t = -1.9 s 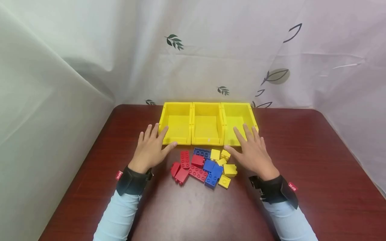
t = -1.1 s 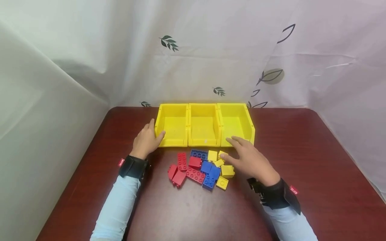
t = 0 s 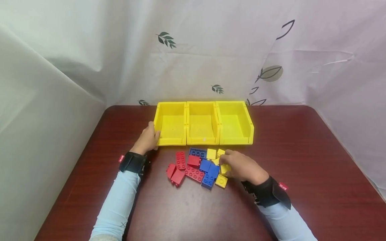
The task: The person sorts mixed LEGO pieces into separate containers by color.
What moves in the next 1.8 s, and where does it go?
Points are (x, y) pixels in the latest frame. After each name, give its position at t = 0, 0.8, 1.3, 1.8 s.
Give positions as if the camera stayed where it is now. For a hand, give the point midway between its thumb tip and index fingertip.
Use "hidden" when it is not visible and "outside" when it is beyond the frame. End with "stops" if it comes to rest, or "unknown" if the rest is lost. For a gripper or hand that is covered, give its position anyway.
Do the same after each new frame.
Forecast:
yellow square brick: (225, 169) (227, 167) (232, 130) hidden
right hand: (224, 173) (226, 168) (232, 130) unknown

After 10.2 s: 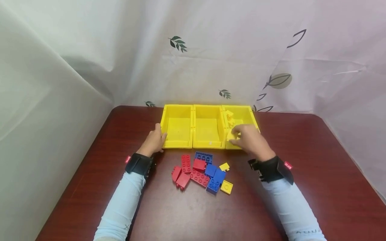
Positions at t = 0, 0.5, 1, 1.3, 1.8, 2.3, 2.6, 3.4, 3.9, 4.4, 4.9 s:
yellow square brick: (232, 136) (232, 125) hidden hidden hidden (231, 132) stops
small narrow yellow brick: (224, 167) (224, 167) (224, 167) (224, 167) (224, 167) (224, 167) (224, 167) (224, 167) (228, 159) (236, 125) hidden
right hand: (232, 138) (233, 129) (231, 130) (231, 131) (231, 130) (231, 130) (225, 148) (222, 171) (226, 162) (236, 126) (232, 124)

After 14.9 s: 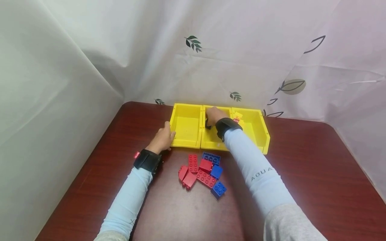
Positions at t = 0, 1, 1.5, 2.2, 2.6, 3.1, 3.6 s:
long blue brick: (211, 158) (211, 158) (209, 157) (210, 158) (211, 157) (214, 129) hidden
right hand: (209, 123) (210, 134) (210, 160) (212, 164) (211, 164) (217, 133) unknown

